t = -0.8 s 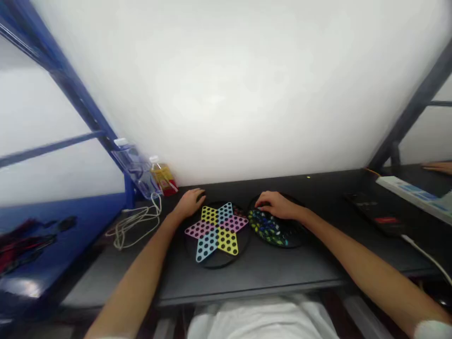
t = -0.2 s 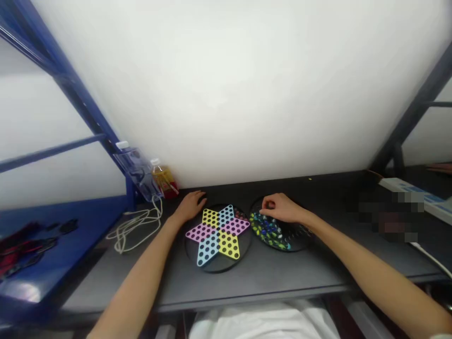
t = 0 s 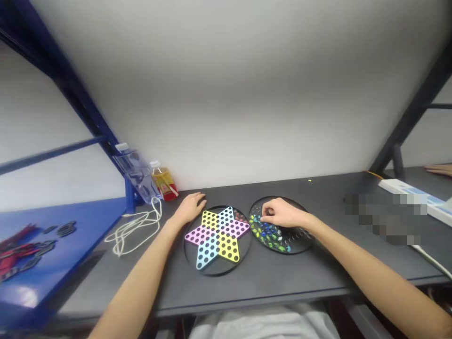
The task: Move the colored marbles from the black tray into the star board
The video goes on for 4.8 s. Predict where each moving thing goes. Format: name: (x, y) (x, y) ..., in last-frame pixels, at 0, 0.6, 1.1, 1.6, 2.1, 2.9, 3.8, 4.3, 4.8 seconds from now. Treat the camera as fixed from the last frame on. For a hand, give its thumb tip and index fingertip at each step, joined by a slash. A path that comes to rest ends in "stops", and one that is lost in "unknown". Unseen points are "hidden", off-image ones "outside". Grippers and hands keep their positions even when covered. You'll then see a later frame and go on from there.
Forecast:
handful of white marbles: (268, 214) (281, 196) (275, 217) (283, 196) (278, 222) (277, 214) (282, 196) (282, 229) (283, 222)
right hand: (263, 221)/(267, 220) (275, 188)/(283, 197) (277, 224)/(275, 222) (279, 186)/(290, 198) (279, 231)/(276, 227) (273, 218)/(283, 221) (278, 187)/(284, 199) (280, 236)/(282, 235) (279, 231)/(283, 231)

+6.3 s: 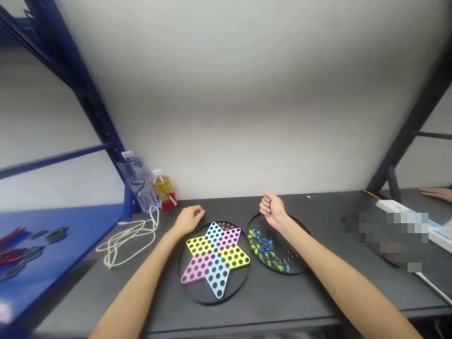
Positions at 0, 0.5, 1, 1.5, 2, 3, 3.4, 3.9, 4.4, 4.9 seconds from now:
handful of white marbles: (260, 208) (253, 226) (246, 247) (245, 242) stops
handful of light blue marbles: hidden hidden hidden hidden hidden (270, 212) (260, 220) (260, 224) (273, 216) (257, 228)
right hand: (264, 191)/(272, 201) (228, 213)/(239, 226) (230, 215)/(237, 228) (237, 208)/(237, 222) (262, 219)/(263, 220) (271, 210)/(269, 214) (258, 223)/(259, 224) (257, 229)/(259, 230) (268, 205)/(271, 214) (254, 234)/(259, 232)

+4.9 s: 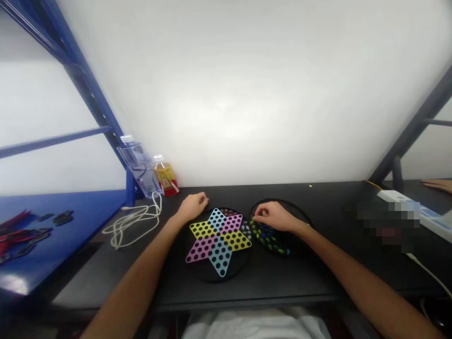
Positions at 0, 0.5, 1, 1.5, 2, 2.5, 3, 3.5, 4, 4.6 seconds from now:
handful of light blue marbles: (258, 215) (264, 203) (262, 212) (283, 201) (274, 224) (293, 202) (290, 245) (286, 212) (274, 196) hidden
left hand: (208, 200)/(206, 203) (208, 200)/(206, 203) (209, 200)/(207, 203) (208, 200)/(206, 203) (209, 200)/(206, 203) (209, 200)/(206, 203) (209, 200)/(206, 203) (217, 209)/(215, 210) (198, 223)/(204, 213) (213, 207)/(202, 211)
right hand: (255, 221)/(260, 219) (262, 201)/(272, 210) (259, 215)/(262, 217) (279, 194)/(286, 204) (275, 230)/(275, 228) (291, 191)/(290, 200) (291, 256)/(291, 248) (284, 217)/(284, 219) (268, 182)/(276, 193) (240, 200)/(250, 215)

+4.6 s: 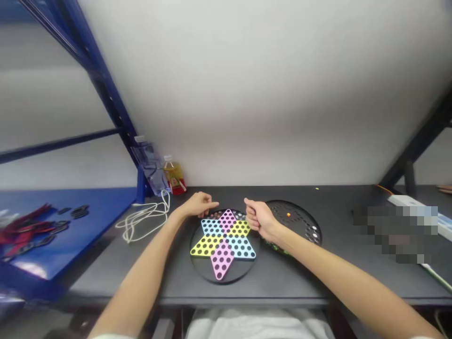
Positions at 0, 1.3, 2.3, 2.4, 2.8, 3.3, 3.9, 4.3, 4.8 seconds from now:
left hand: (219, 205)/(209, 209) (222, 205)/(213, 210) (222, 204)/(213, 210) (223, 204)/(213, 210) (222, 204)/(213, 210) (223, 207)/(218, 211) stops
right hand: (246, 199)/(255, 214) (244, 212)/(245, 224) (248, 208)/(248, 220) (252, 209)/(251, 217) (258, 222)/(253, 224) (275, 212)/(272, 213) (276, 225)/(270, 225) (279, 193)/(274, 200) (284, 233)/(280, 229)

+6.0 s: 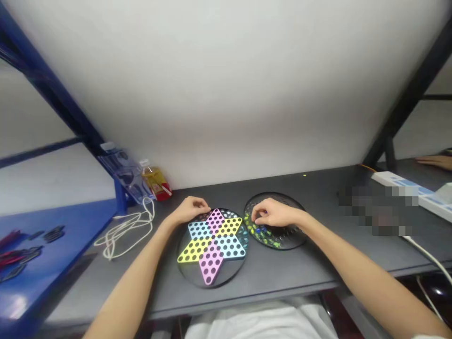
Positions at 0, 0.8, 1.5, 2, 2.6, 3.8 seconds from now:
handful of dark blue marbles: (258, 221) (258, 207) (259, 210) (257, 212) (262, 203) (260, 204)
left hand: (211, 209)/(208, 212) (211, 210)/(208, 212) (211, 210)/(209, 213) (211, 210)/(208, 213) (210, 210)/(208, 213) (180, 229)/(195, 214)
right hand: (259, 223)/(255, 223) (254, 209)/(264, 211) (257, 212)/(263, 217) (253, 215)/(267, 217) (261, 201)/(260, 206) (260, 206)/(259, 208)

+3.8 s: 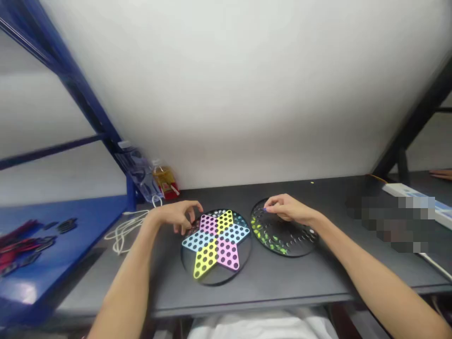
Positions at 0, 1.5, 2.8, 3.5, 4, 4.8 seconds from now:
handful of dark blue marbles: (268, 208) (279, 201) (250, 232) stops
handful of yellow marbles: (256, 225) (256, 225) (256, 225) (257, 220) (272, 202) (273, 201)
left hand: (188, 228)/(202, 214) (211, 213)/(209, 213) (213, 208)/(210, 211) (216, 204)/(212, 210) stops
right hand: (268, 210)/(267, 212) (270, 191)/(278, 200) (246, 198)/(253, 208) (258, 217)/(256, 217) (267, 192)/(266, 200) (271, 189)/(270, 200)

